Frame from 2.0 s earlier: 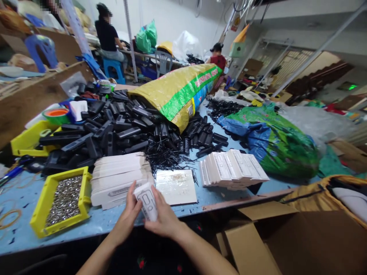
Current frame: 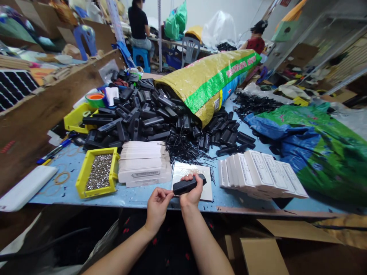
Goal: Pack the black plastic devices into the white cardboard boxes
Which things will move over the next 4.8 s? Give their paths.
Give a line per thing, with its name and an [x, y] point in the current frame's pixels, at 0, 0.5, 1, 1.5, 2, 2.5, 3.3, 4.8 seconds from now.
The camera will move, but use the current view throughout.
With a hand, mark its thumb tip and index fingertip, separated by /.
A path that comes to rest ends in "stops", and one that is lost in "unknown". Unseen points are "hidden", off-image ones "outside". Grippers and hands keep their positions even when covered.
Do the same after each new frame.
white cardboard box: [144, 174] [144, 174] [144, 174] [144, 174] [144, 174] [144, 174] [155, 194] [154, 186]
black plastic device: [189, 184] [176, 190] [173, 195] [192, 192] [191, 180] [199, 187] [197, 181] [184, 187]
left hand: [171, 193]/[164, 198] [160, 199]/[161, 208] [77, 129]/[78, 131] [102, 172]/[105, 175] [173, 188]/[170, 185] [164, 191]/[161, 178] [160, 213]/[161, 186] [148, 185]/[154, 182]
right hand: [196, 174]/[194, 176] [182, 175]/[181, 178] [176, 179]/[176, 180] [193, 182]/[194, 182] [203, 170]/[198, 169] [193, 179]/[193, 181] [158, 199]/[159, 195] [175, 195]/[188, 180]

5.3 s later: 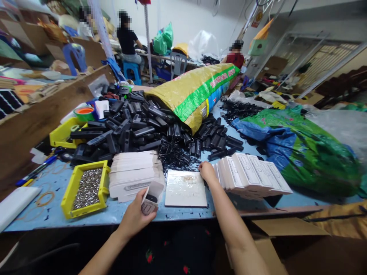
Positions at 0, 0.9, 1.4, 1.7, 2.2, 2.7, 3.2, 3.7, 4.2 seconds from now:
white cardboard box: [149, 203] [155, 194] [153, 193] [196, 183] [264, 169] stops
black plastic device: hidden hidden hidden hidden [197, 145] [201, 165] [187, 190] [180, 188] [183, 188]
left hand: [153, 207]/[148, 189] [159, 201]/[156, 187] [160, 198]/[149, 177] [132, 189]/[119, 171] [95, 190]/[95, 195] [104, 188]/[104, 185] [161, 195]/[163, 192] [164, 197]/[161, 195] [165, 197]/[164, 195]
right hand: [200, 167]/[200, 168] [162, 185]/[161, 178] [150, 207]/[150, 188] [190, 196]/[200, 170] [195, 147]/[198, 141] [210, 162]/[211, 158] [193, 180]/[192, 174] [191, 176]/[189, 179] [193, 178]/[191, 179]

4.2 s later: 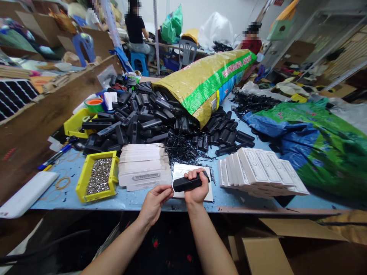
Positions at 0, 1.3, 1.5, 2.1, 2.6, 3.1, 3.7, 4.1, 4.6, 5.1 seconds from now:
white cardboard box: [144, 176] [156, 198] [154, 198] [159, 203] [148, 186] [162, 190] [166, 185] [164, 185] [171, 191] [293, 168]
black plastic device: [190, 182] [198, 183] [198, 183] [198, 183] [196, 186] [163, 191] hidden hidden hidden hidden
left hand: [172, 189]/[171, 187] [163, 199]/[167, 188] [162, 208]/[159, 179] [173, 201]/[165, 169] [140, 179]/[141, 174] [166, 197]/[158, 180] [167, 192]/[161, 170] [170, 192]/[161, 167] [157, 183]/[151, 166] [105, 177]/[108, 177]
right hand: [200, 172]/[198, 174] [165, 190]/[164, 180] [166, 201]/[169, 200] [171, 188]/[164, 181] [191, 188]/[197, 176] [196, 162]/[193, 163] [178, 176]/[177, 173] [165, 185]/[161, 178] [170, 209]/[178, 178] [293, 165]/[304, 162]

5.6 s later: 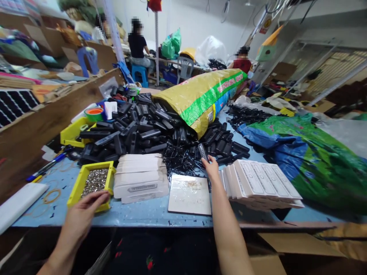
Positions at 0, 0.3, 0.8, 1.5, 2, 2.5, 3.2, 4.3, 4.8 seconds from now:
white cardboard box: [141, 188] [141, 188] [141, 188] [155, 211] [157, 211] [154, 224] [158, 202] [162, 201] [162, 200]
black plastic device: [202, 153] [192, 192] [184, 196] [201, 196] [201, 196] [201, 196] [181, 198] hidden hidden
left hand: [111, 196]/[109, 192] [164, 200]/[162, 197] [171, 205]/[165, 202] [159, 205]/[164, 196] [160, 220]/[165, 208] [169, 219]/[163, 183] [156, 207]/[149, 195] [163, 207]/[162, 189] [163, 208]/[163, 194]
right hand: [203, 159]/[207, 156] [202, 178]/[200, 173] [197, 182]/[195, 184] [176, 198]/[176, 186] [176, 199]/[170, 198] [166, 212]/[161, 199] [169, 208]/[181, 189] [170, 193]/[170, 183] [169, 193]/[165, 187]

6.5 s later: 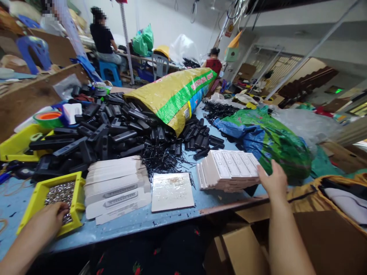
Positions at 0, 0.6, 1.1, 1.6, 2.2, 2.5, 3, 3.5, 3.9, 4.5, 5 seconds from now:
white cardboard box: [211, 182] [258, 167] stops
white cardboard box: [118, 200] [118, 200] [118, 200] [118, 200] [118, 200] [121, 204] [134, 215] [138, 221] [132, 227] [138, 203] [130, 210]
black plastic device: hidden [181, 149] [165, 189] [168, 191] [165, 193] [177, 190] [174, 190] [174, 190] [174, 190] [162, 194] [132, 207]
left hand: [67, 204]/[66, 212] [93, 217]/[93, 214] [146, 201]/[146, 199] [147, 201]/[149, 198] [147, 208]/[141, 204] [124, 213]/[124, 197] [138, 231]/[142, 207] [146, 229]/[143, 196] [147, 219]/[140, 189] [131, 205]/[135, 200] [137, 215]/[126, 197]

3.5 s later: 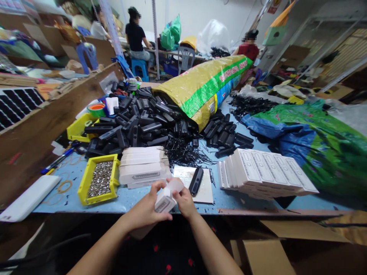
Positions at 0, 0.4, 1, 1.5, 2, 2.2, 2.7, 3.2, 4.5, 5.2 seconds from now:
white cardboard box: [163, 202] [157, 206] [162, 187] [155, 192] [161, 186] [162, 187] [163, 183] [289, 166] [271, 165] [271, 165]
black plastic device: [196, 182] [196, 182] [184, 183] [156, 190] hidden hidden hidden hidden hidden hidden
black plastic device: hidden hidden hidden hidden hidden hidden hidden hidden [184, 179] [193, 181]
left hand: [168, 211]/[166, 182] [169, 203]/[163, 176] [155, 188]/[158, 185] [160, 198]/[151, 180] [165, 194]/[160, 174] [166, 195]/[164, 180] [167, 189]/[156, 170] [107, 178]/[105, 177] [167, 187]/[162, 183] [158, 189]/[155, 181]
right hand: [172, 191]/[164, 182] [172, 199]/[164, 185] [172, 192]/[185, 178] [203, 144]/[201, 143] [173, 178]/[173, 172] [169, 180]/[167, 173] [158, 200]/[161, 177] [286, 165]/[298, 157] [190, 173]/[191, 166] [195, 179]/[192, 174]

